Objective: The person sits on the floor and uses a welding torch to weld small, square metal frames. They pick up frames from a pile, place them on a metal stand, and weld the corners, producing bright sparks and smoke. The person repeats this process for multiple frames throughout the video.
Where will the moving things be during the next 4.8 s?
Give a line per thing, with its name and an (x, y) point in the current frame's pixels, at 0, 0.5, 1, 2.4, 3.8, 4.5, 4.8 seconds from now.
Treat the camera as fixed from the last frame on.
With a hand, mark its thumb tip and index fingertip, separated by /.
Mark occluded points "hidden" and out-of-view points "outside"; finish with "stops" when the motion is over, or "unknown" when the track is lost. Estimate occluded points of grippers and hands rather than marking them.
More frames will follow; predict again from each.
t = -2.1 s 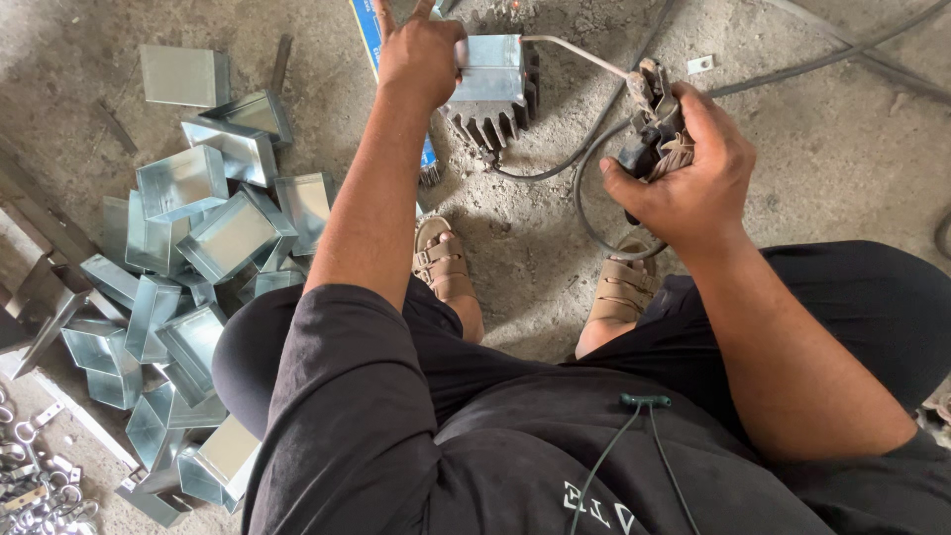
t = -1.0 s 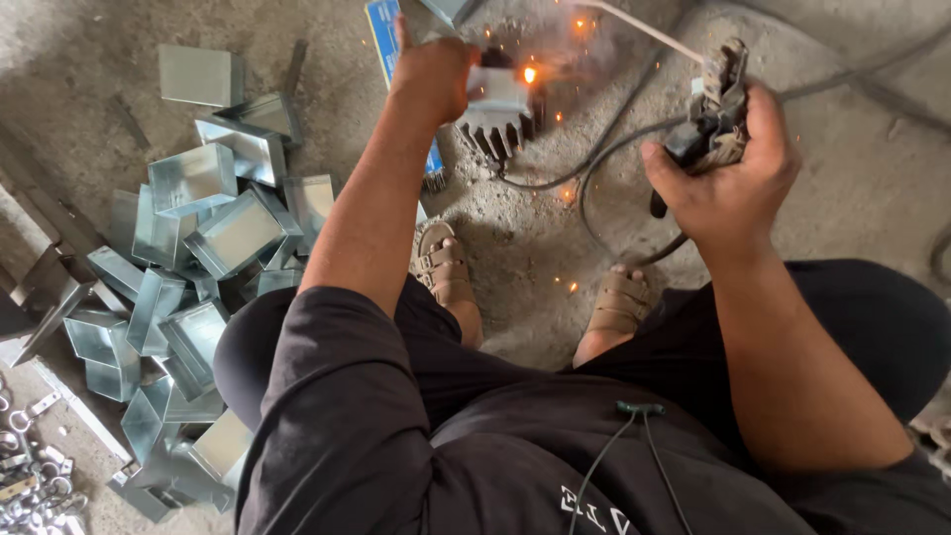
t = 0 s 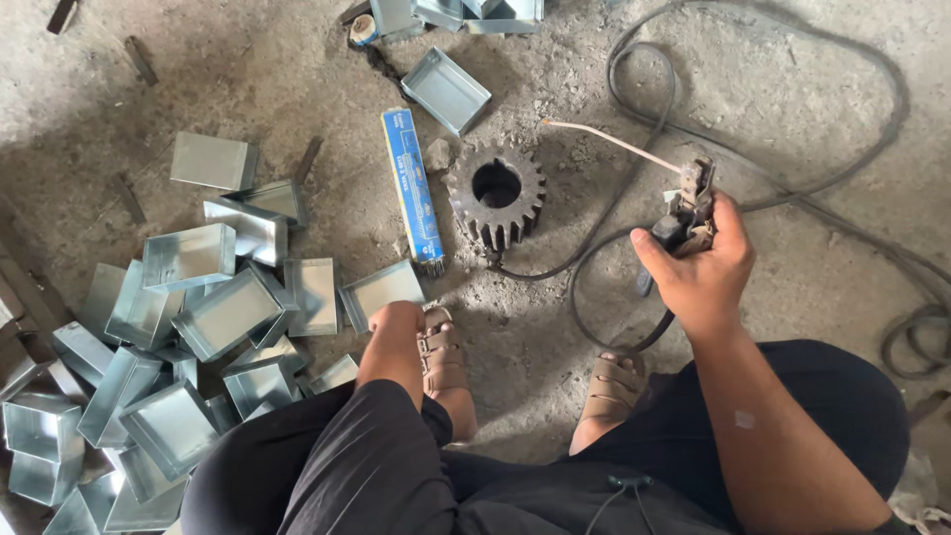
welding electrode holder with rod: (687, 213) (687, 208) (709, 220) (665, 238) (646, 241) (664, 229) (678, 227)
small galvanized metal box frame: (382, 294) (391, 236) (492, 198) (486, 187) (499, 175) (494, 167) (493, 147)
left hand: (421, 331)/(414, 323) (402, 225)/(401, 225) (511, 222)/(520, 215) (461, 187)/(459, 152) (470, 171)/(462, 147) (460, 148)/(457, 141) (470, 167)/(469, 134)
right hand: (639, 232)/(684, 198) (636, 225)/(684, 198) (655, 232)/(705, 202) (627, 262)/(662, 223) (612, 263)/(642, 220) (621, 247)/(657, 217) (634, 247)/(675, 218)

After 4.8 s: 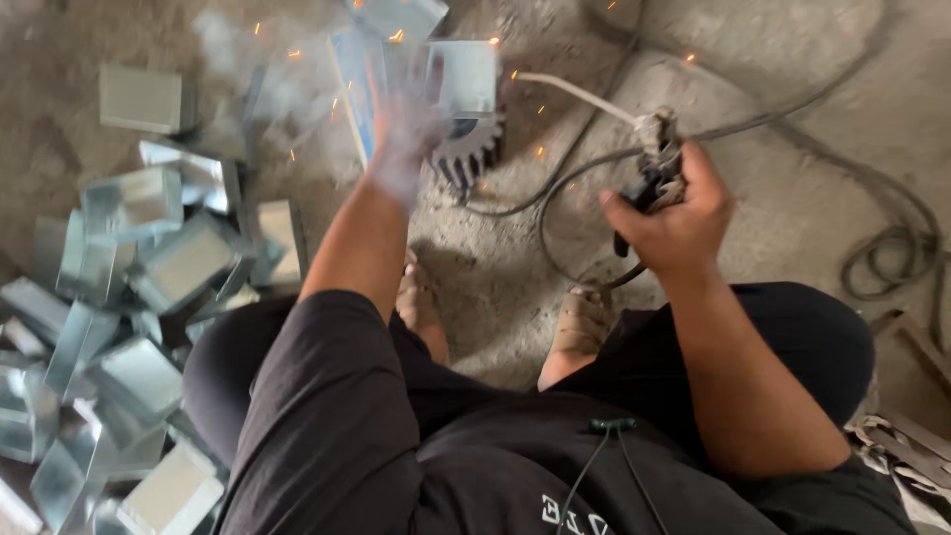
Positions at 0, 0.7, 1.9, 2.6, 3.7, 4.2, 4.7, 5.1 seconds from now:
welding electrode holder with rod: (657, 166) (661, 154) (631, 167) (629, 169) (659, 153) stops
small galvanized metal box frame: (453, 79) (468, 87) (471, 117) (473, 121) (449, 124) (422, 134) (459, 118) (452, 119)
left hand: (434, 109)/(432, 71) (445, 105)/(439, 70) (443, 127)/(451, 101) (437, 113)/(448, 106) (430, 150)/(435, 148) (401, 139)/(394, 143) (452, 120)/(453, 73) (420, 124)/(424, 100)
right hand: (609, 189)/(653, 155) (617, 176)/(665, 132) (596, 190)/(633, 149) (597, 189)/(628, 153) (622, 165)/(665, 137) (614, 170)/(648, 148) (616, 172)/(656, 137) (615, 176)/(654, 147)

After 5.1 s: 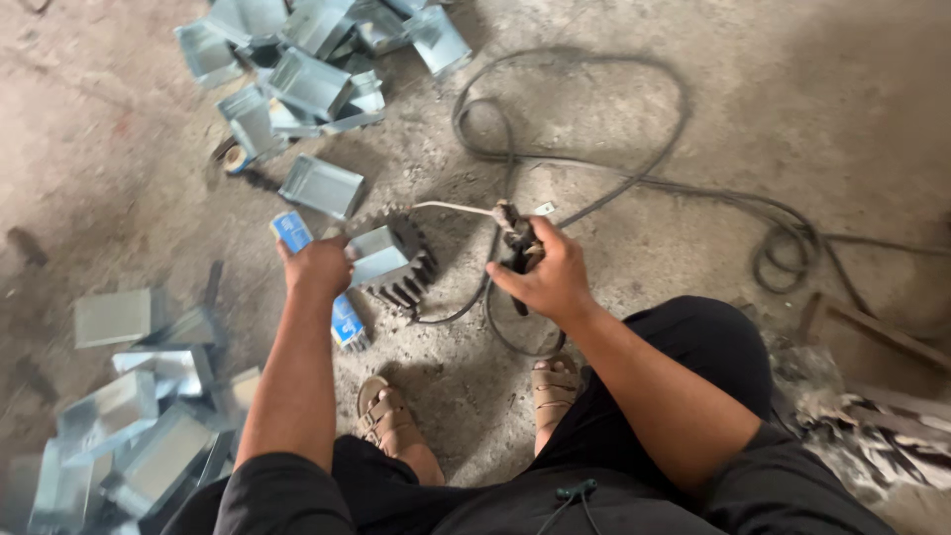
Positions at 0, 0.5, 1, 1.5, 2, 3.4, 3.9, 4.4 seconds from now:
welding electrode holder with rod: (517, 241) (508, 257) (496, 259) (499, 259) (498, 258) (532, 229) (504, 243) (494, 249)
small galvanized metal box frame: (374, 256) (383, 250) (377, 242) (381, 240) (383, 238) (376, 224) (387, 241) (386, 239)
left hand: (348, 268)/(347, 248) (365, 265)/(361, 240) (362, 259)/(356, 230) (366, 254)/(352, 229) (364, 246)/(353, 232) (353, 233)/(352, 220) (354, 249)/(364, 229) (349, 246)/(368, 238)
right hand: (491, 266)/(513, 235) (486, 281)/(500, 243) (474, 284)/(486, 247) (475, 284)/(491, 249) (479, 281)/(488, 247) (501, 253)/(526, 230) (481, 264)/(495, 235) (474, 271)/(489, 239)

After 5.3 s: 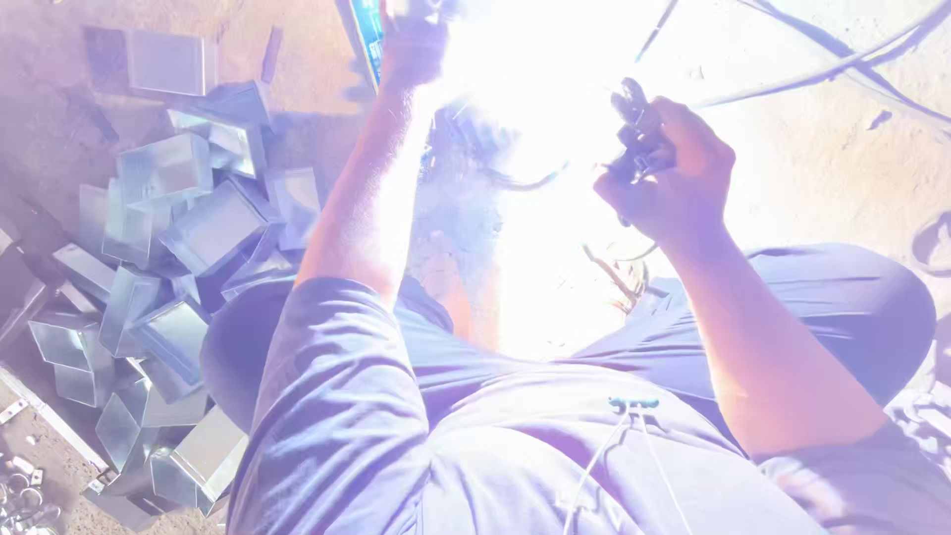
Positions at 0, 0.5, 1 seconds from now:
welding electrode holder with rod: (639, 137) (686, 111) (716, 110)
small galvanized metal box frame: (479, 87) (480, 92) outside
left hand: (438, 71)/(452, 52) (455, 99)/(460, 68) outside
right hand: (597, 158)/(633, 120) (634, 135)/(686, 113) (657, 126)/(708, 112)

